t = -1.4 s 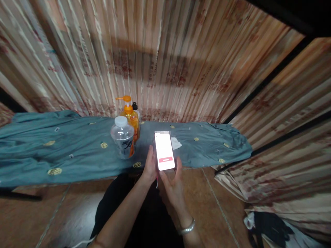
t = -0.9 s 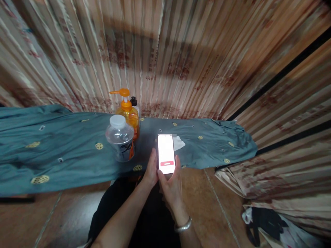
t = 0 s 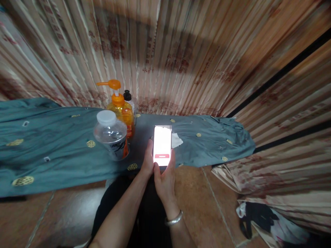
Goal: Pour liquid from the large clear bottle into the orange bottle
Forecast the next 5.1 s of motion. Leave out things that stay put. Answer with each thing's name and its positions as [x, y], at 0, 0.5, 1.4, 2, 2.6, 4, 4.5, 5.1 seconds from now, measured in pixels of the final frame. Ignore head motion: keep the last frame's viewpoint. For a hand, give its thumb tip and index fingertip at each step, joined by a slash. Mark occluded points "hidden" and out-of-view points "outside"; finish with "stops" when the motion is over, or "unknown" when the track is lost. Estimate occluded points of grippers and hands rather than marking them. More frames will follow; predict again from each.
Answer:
smartphone: [162, 147] [165, 146] [165, 147] [167, 148] [183, 154] [232, 139] [233, 142] [233, 142]
left hand: [151, 137]/[163, 138] [153, 138]/[165, 139] [154, 138]/[165, 140] [156, 140]/[168, 141] [176, 156]/[178, 153] [168, 165]/[166, 157] [160, 159]/[160, 154] [146, 156]/[143, 149]
right hand: [157, 162]/[172, 150] [157, 162]/[173, 150] [157, 162]/[173, 151] [159, 164]/[176, 152] [174, 168]/[183, 157] [225, 141]/[237, 144] [211, 170]/[218, 164] [156, 155]/[157, 147]

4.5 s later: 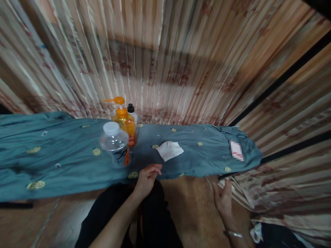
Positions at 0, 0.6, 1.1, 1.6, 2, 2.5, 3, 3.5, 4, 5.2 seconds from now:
left hand: [161, 168]/[161, 163] [146, 165]/[145, 158] [126, 163]/[98, 145] [130, 152]/[110, 139] [130, 153]/[112, 141] [131, 153]/[113, 142] [131, 152]/[115, 142] [131, 152]/[115, 139] stops
right hand: [214, 181]/[222, 175] [156, 163]/[157, 156] [118, 131]/[123, 118] [100, 135]/[112, 119] [101, 135]/[109, 123] [105, 134]/[108, 125] [102, 131]/[111, 134] [103, 135]/[110, 126] [110, 132]/[112, 126] [112, 133]/[114, 127]

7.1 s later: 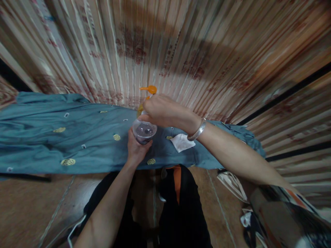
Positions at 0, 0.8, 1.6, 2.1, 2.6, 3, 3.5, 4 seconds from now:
white bottle cap: hidden hidden [161, 130] [200, 145] [211, 150] stops
orange bottle: [141, 110] [141, 110] [141, 110] [141, 110] [141, 110] [141, 110] [141, 110] [152, 110]
left hand: [151, 140]/[137, 127] [151, 140]/[137, 126] [151, 139]/[136, 126] [151, 139]/[134, 126] [150, 140]/[134, 126] [150, 140]/[134, 126] [150, 141]/[132, 125] [151, 144]/[128, 125]
right hand: [141, 117]/[144, 111] [142, 117]/[143, 112] [154, 134]/[156, 130] [192, 150]/[197, 152] [207, 150]/[207, 148] [193, 139]/[192, 135] [167, 120]/[164, 119] [144, 101]/[149, 102]

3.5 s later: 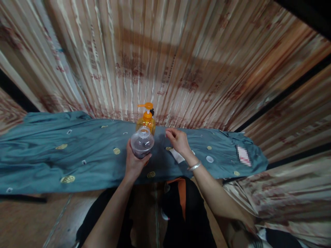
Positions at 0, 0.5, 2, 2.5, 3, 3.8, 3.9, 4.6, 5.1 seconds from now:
orange bottle: [146, 124] [147, 125] [171, 150] stops
orange pump dispenser: [148, 111] [152, 111] [185, 134] stops
left hand: [150, 153]/[132, 138] [150, 156]/[128, 139] [177, 162]/[160, 141] stops
right hand: [164, 132]/[162, 131] [142, 116]/[147, 116] [173, 141]/[177, 135] [172, 141]/[177, 134] [172, 141]/[177, 134] [176, 141]/[175, 137] [174, 141]/[176, 135] [174, 141]/[176, 137] [173, 140]/[178, 138]

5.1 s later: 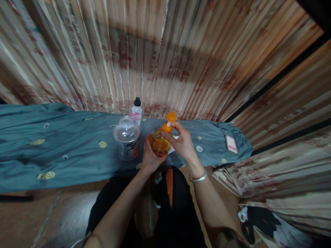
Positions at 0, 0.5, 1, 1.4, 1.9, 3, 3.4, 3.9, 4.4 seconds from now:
orange pump dispenser: [169, 123] [169, 123] [172, 121] [223, 88] [258, 125] [186, 128] [191, 142] stops
left hand: [166, 154]/[148, 134] [167, 154]/[148, 134] [167, 154]/[148, 134] [166, 154]/[148, 134] [165, 153]/[147, 134] [164, 155]/[146, 135] [164, 155]/[146, 135] [166, 157]/[143, 135] [160, 163]/[144, 142]
right hand: [159, 131]/[165, 129] [160, 130]/[165, 129] [160, 129]/[165, 128] [199, 100]/[198, 101] [233, 125]/[239, 120] [188, 127]/[184, 127] [193, 140]/[187, 140] [168, 153]/[170, 137] [153, 156]/[161, 147]

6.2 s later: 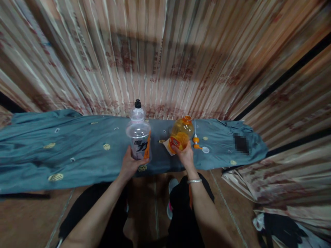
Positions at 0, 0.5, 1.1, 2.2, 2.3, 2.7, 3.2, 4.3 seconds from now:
large clear bottle: [137, 140] [147, 140] [160, 148] [145, 138] [145, 137] [147, 135] [143, 136] [142, 138]
orange bottle: [181, 134] [183, 137] [183, 137] [183, 137] [183, 137] [179, 130] [174, 133] [174, 133]
right hand: [172, 146]/[181, 142] [181, 149]/[188, 148] [149, 162]/[159, 138] [179, 142]/[201, 134] [176, 142]/[195, 133] [170, 141]/[180, 135] [168, 143]/[177, 135] [170, 143]/[178, 135]

